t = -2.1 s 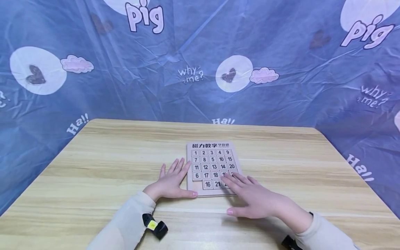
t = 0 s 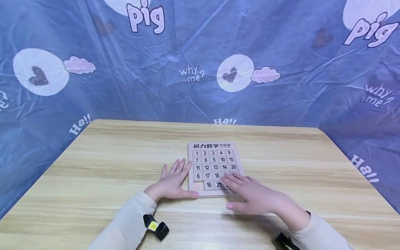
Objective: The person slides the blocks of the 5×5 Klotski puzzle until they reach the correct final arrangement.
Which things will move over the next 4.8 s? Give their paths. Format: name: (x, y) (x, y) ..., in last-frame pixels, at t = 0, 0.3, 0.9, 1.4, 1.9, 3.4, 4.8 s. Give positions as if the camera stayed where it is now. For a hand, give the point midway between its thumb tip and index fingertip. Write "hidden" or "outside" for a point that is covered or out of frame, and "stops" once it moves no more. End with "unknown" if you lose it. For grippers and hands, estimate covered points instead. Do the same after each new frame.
number 24 tile: (235, 175) (235, 175) (235, 175) (235, 175) (235, 175) (237, 184) (234, 181)
number 23 tile: (237, 184) (237, 184) (237, 184) (237, 184) (236, 184) (227, 184) (227, 184)
right hand: (228, 192) (221, 174) (232, 160) (238, 174) (239, 201) (234, 166) (228, 177)

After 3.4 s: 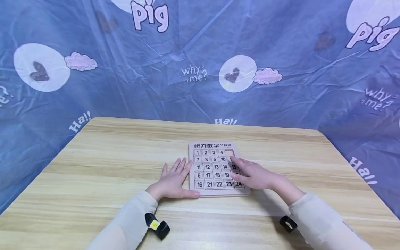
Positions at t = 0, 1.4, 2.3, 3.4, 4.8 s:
number 6 tile: (199, 176) (199, 176) (199, 176) (199, 176) (200, 185)
right hand: (235, 166) (229, 177) (243, 180) (231, 185) (198, 182)

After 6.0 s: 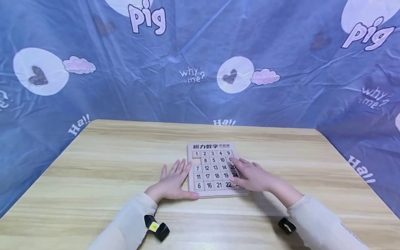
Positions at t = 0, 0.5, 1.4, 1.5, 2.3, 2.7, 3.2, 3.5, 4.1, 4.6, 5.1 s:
number 15 tile: (231, 160) (221, 160) (222, 159) (222, 159) (222, 159) (222, 159) (222, 159) (222, 159) (222, 159) (222, 159) (214, 160)
number 20 tile: (233, 167) (233, 167) (233, 167) (233, 167) (233, 167) (233, 167) (233, 167) (233, 167) (233, 167) (226, 162) (223, 160)
number 23 tile: (233, 184) (233, 184) (233, 184) (233, 184) (233, 174) stops
number 6 tile: (199, 186) (199, 186) (199, 186) (199, 186) (199, 186) (199, 185) (209, 184) stops
number 11 tile: (199, 176) (199, 176) (199, 176) (199, 176) (199, 176) (199, 176) (199, 176) (199, 176) (199, 183) stops
number 7 tile: (198, 169) (198, 169) (198, 169) (198, 169) (198, 169) (198, 169) (198, 169) (198, 169) (198, 175) stops
number 8 tile: (206, 160) (196, 160) (196, 160) (196, 160) (196, 160) (196, 160) (196, 160) (196, 160) (197, 166) stops
number 5 tile: (214, 160) (205, 160) (205, 160) (205, 160) (205, 160) (205, 160) (205, 160) (205, 160) (205, 160) (205, 160) (197, 160)
number 10 tile: (223, 160) (213, 160) (213, 160) (213, 160) (213, 160) (213, 160) (213, 160) (213, 160) (213, 160) (213, 160) (206, 160)
right hand: (235, 171) (220, 169) (244, 203) (244, 202) (236, 185) (202, 203) (212, 201) (206, 185) (196, 177) (223, 172) (226, 170)

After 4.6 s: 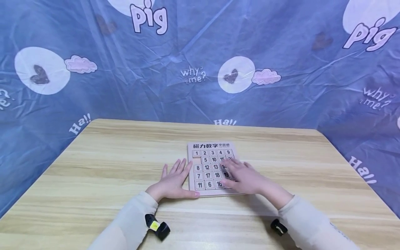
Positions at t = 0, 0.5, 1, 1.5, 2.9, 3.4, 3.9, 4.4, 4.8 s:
right hand: (224, 172) (227, 170) (236, 170) (241, 179) (236, 172) unknown

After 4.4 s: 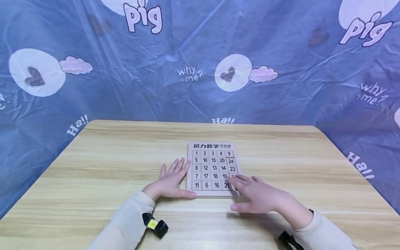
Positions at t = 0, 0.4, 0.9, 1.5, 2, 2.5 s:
number 21 tile: (227, 185) (227, 185) (229, 186) (231, 186) (237, 186) (237, 186)
number 11 tile: (197, 185) (197, 185) (197, 185) (201, 185) (208, 186) hidden
right hand: (233, 194) (231, 194) (201, 207) (200, 208) (205, 208) unknown

